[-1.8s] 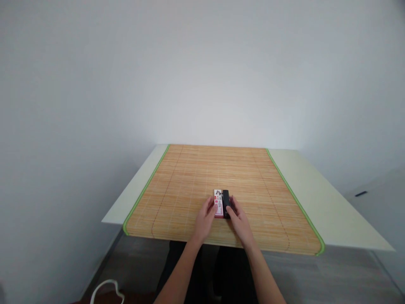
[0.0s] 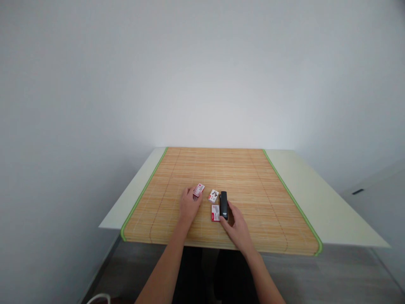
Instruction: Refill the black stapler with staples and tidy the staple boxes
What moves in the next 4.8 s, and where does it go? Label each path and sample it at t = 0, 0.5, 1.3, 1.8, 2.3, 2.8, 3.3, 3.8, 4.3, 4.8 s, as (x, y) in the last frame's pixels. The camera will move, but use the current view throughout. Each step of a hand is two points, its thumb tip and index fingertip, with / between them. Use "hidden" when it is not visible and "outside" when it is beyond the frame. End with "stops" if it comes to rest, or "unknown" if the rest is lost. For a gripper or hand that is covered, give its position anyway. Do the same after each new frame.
black stapler: (223, 204) (224, 205) (224, 204) (225, 203) (223, 200) (221, 197) (222, 199) (230, 199) stops
red and white sliding staple box: (215, 213) (215, 213) (215, 213) (218, 214) (226, 220) stops
small white staple box with black picture: (213, 196) (213, 196) (212, 191) (209, 186) stops
left hand: (201, 193)/(200, 187) (201, 195)/(195, 185) (215, 193)/(218, 187) (217, 215)/(221, 207) (227, 213)/(222, 215) (218, 210)/(220, 203) (220, 211)/(221, 202) (218, 213)/(219, 202) stops
right hand: (224, 217)/(227, 202) (223, 216)/(227, 201) (223, 216)/(226, 202) (226, 214)/(228, 204) (232, 205)/(226, 195) (218, 201)/(216, 193) (224, 194)/(222, 188) (255, 199)/(252, 192) (241, 198)/(239, 191) (225, 204)/(223, 199)

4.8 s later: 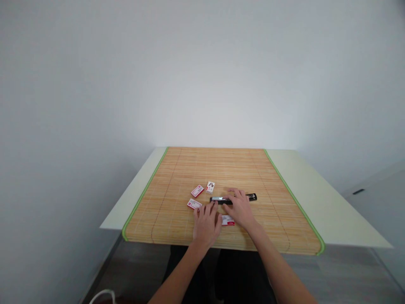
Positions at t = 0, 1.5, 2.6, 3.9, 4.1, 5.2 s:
strip of staples: hidden hidden hidden (216, 199) (215, 201) (220, 219)
left hand: (220, 216)/(221, 202) (223, 228)/(221, 217) (215, 225)/(213, 216) (211, 219)/(217, 206) (214, 222)/(218, 207) (215, 226)/(216, 216)
right hand: (226, 204)/(224, 199) (236, 227)/(235, 224) (239, 225)/(237, 216) (220, 201)/(219, 200) (217, 200)/(216, 200) (223, 222)/(215, 216)

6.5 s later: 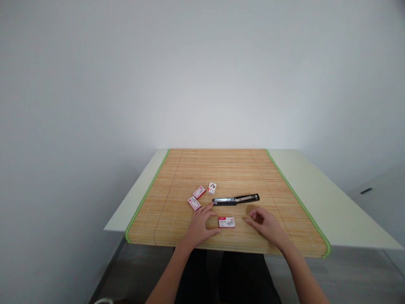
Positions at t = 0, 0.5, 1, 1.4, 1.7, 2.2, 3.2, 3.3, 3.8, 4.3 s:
black stapler: (235, 200) (233, 199) (224, 200) (230, 203) (231, 204) (231, 204) (231, 203) (231, 203) (229, 204) (202, 197)
red and white sliding staple box: (227, 222) (227, 222) (227, 222) (227, 222) (227, 222) (227, 222) (209, 210) (193, 199) (186, 196) hidden
red-edged staple box: (199, 193) (199, 193) (199, 193) (199, 192) hidden hidden (175, 191) (175, 191) (175, 191) hidden
red-edged staple box: (194, 203) (194, 203) (194, 203) (195, 203) hidden hidden (177, 202) hidden hidden hidden
small white staple box with black picture: (212, 188) (212, 188) (212, 188) (212, 188) (211, 186) (188, 185) (183, 186) stops
left hand: (220, 231)/(219, 216) (223, 230)/(221, 213) (224, 231)/(223, 214) (204, 200)/(205, 190) (215, 197)/(217, 185) (195, 195)/(197, 189) (211, 212)/(208, 212) (197, 201)/(194, 202) (188, 198)/(185, 201) unknown
right hand: (248, 219)/(249, 216) (247, 197)/(244, 189) (222, 203)/(218, 197) (233, 206)/(231, 197) (233, 206)/(231, 197) (233, 206)/(231, 199) (233, 206)/(231, 198) (233, 206)/(231, 197) (234, 214)/(230, 197) (203, 212)/(205, 190)

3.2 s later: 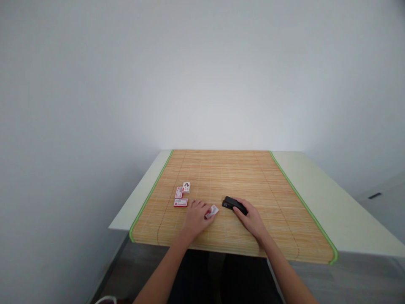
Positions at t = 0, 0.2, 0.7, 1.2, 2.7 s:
black stapler: (235, 205) (235, 205) (233, 206) (205, 199) (192, 198)
red and white sliding staple box: (212, 211) (197, 200) (189, 197) hidden (187, 199)
left hand: (214, 214)/(212, 214) (200, 202)/(197, 203) (191, 198)/(189, 201) unknown
right hand: (237, 208)/(235, 199) (237, 208)/(235, 199) (238, 216)/(234, 199) (206, 213)/(209, 191) (193, 212)/(196, 193)

